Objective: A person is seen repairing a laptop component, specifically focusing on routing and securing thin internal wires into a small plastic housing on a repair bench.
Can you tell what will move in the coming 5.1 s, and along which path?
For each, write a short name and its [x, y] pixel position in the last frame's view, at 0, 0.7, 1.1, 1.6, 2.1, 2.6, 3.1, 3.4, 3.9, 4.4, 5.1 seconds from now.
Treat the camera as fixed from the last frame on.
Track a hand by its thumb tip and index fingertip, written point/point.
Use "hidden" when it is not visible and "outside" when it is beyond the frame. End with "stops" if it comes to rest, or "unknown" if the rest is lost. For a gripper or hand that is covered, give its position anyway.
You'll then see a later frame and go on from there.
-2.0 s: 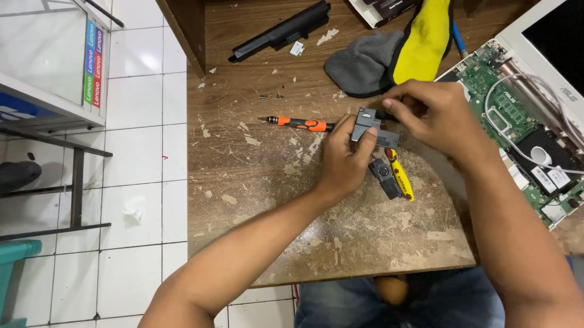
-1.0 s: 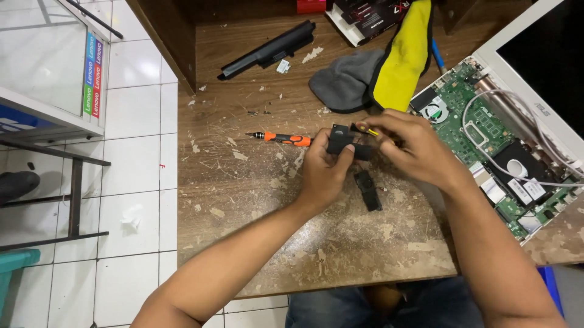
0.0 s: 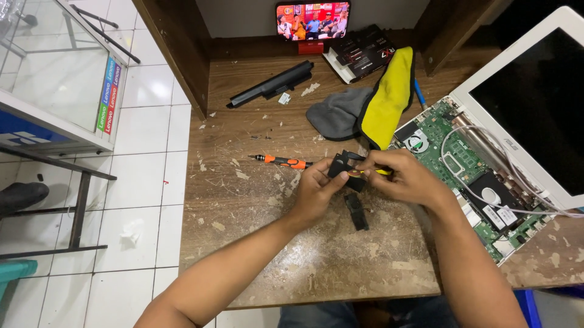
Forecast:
black plastic speaker housing: [344, 169] [348, 172] [350, 173] [351, 176] [352, 180] [351, 178] [344, 173] [341, 173] [340, 174] stops
left hand: [352, 168]/[353, 166] [355, 174]/[355, 170] [361, 178]/[359, 171] [361, 180]/[359, 165] [360, 184]/[348, 158] [355, 181]/[355, 156] [352, 181]/[356, 158] [351, 182]/[352, 159] [349, 184]/[352, 161] [349, 183]/[351, 161] [344, 178]/[354, 161]
right hand: [363, 175]/[362, 179] [374, 170]/[374, 174] [370, 175]/[369, 179] [366, 170]/[366, 172] [362, 173]/[368, 173] [360, 178]/[364, 178] [358, 178]/[371, 176] [353, 179]/[367, 177] [359, 178]/[376, 176] [359, 178]/[376, 177] [356, 183]/[371, 181]

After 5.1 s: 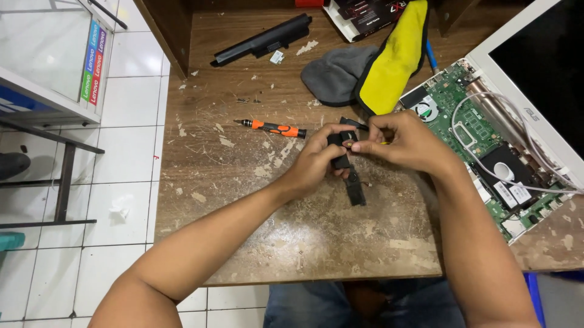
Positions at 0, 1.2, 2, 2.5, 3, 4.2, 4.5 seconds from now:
left hand: [341, 149]/[353, 130] [351, 148]/[360, 137] [349, 155]/[358, 136] [345, 158]/[358, 139] stops
right hand: [355, 154]/[372, 152] [360, 158]/[389, 162] [357, 158]/[383, 165] [354, 159]/[384, 164] [356, 163]/[388, 163] [352, 158]/[385, 163] [359, 158]/[390, 160]

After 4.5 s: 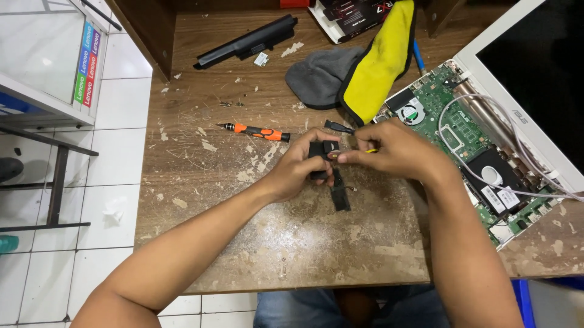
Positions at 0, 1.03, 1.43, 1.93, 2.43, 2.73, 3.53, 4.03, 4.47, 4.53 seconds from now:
left hand: [326, 164]/[338, 144] [336, 166]/[344, 148] [335, 168]/[342, 152] [334, 170]/[343, 156] [335, 167]/[344, 151] [335, 167]/[342, 153] [335, 163]/[343, 148] [334, 167]/[340, 154] stops

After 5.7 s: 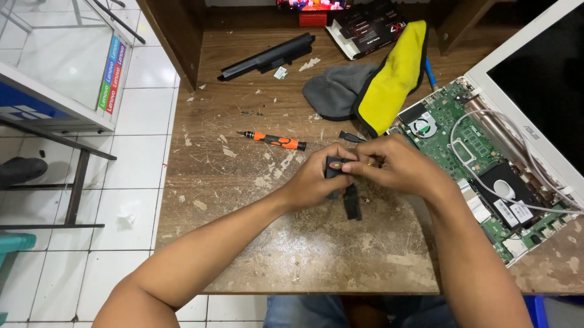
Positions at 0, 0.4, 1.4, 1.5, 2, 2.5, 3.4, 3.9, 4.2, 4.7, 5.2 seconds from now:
black plastic speaker housing: [336, 170] [335, 170] [338, 169] [337, 167] [339, 171] [338, 170] [338, 164] [339, 160] [344, 161] [346, 163] [347, 168]
yellow utility cutter: [372, 164] [371, 160] [373, 165] [373, 163] [371, 158] [373, 158] [370, 156] [382, 144] [388, 140] [389, 146] [384, 150]
left hand: [352, 177]/[358, 162] [352, 178]/[357, 162] [355, 178]/[353, 158] [355, 179]/[353, 159] [353, 180]/[353, 162] [351, 175]/[352, 156] [355, 168]/[357, 153] [353, 169]/[348, 154] [358, 170]/[357, 158] [359, 171]/[357, 165] [362, 176]/[356, 173]
right hand: [342, 172]/[370, 178] [346, 170]/[371, 178] [345, 177]/[371, 184] [346, 176]/[372, 183] [346, 164]/[371, 174] [346, 165]/[371, 174] [360, 161]/[366, 153] [368, 136]/[387, 153] [370, 132]/[406, 155] [368, 139]/[405, 163] [361, 146]/[403, 165]

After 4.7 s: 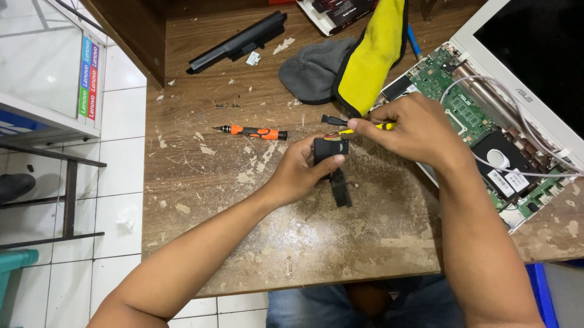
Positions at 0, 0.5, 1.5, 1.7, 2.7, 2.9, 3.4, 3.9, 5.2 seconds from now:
black plastic speaker housing: [328, 150] [330, 156] [326, 159] [327, 156] [325, 176] [326, 175] [324, 170] [323, 165] [335, 160]
yellow utility cutter: [370, 128] [363, 134] [354, 140] [351, 137] [346, 143] [348, 142] [348, 136] [356, 141] [358, 145]
left hand: [343, 158]/[341, 152] [345, 164]/[340, 161] [344, 166]/[333, 169] [337, 166]/[331, 168] [325, 147]/[326, 186] [326, 146]/[318, 186] [326, 140]/[329, 184] [317, 136]/[330, 179] [338, 169]/[337, 175]
right hand: [347, 123]/[390, 145] [341, 131]/[387, 148] [343, 139]/[381, 148] [349, 136]/[381, 141] [349, 155]/[375, 142] [351, 157]/[376, 142] [340, 145]/[364, 132] [339, 151]/[362, 139] [341, 131]/[344, 129]

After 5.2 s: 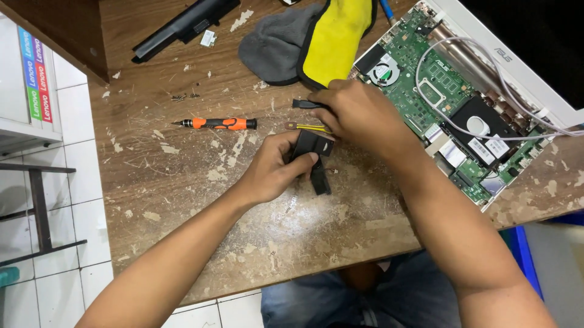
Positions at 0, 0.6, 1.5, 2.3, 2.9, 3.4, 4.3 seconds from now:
small black brush: [309, 104] [321, 88] [317, 129] [326, 113] [319, 116] [317, 120] [340, 96]
left hand: [315, 155]/[314, 162] [314, 147]/[317, 154] [318, 146]/[321, 151] [321, 150]/[323, 157] [322, 152]/[325, 156] [324, 154]/[330, 152] [316, 144]/[322, 150]
right hand: [315, 113]/[318, 110] [324, 108]/[323, 92] [311, 143]/[314, 140] [319, 127]/[314, 121] [307, 134]/[305, 127] [313, 139]/[307, 133] [327, 110]/[329, 103]

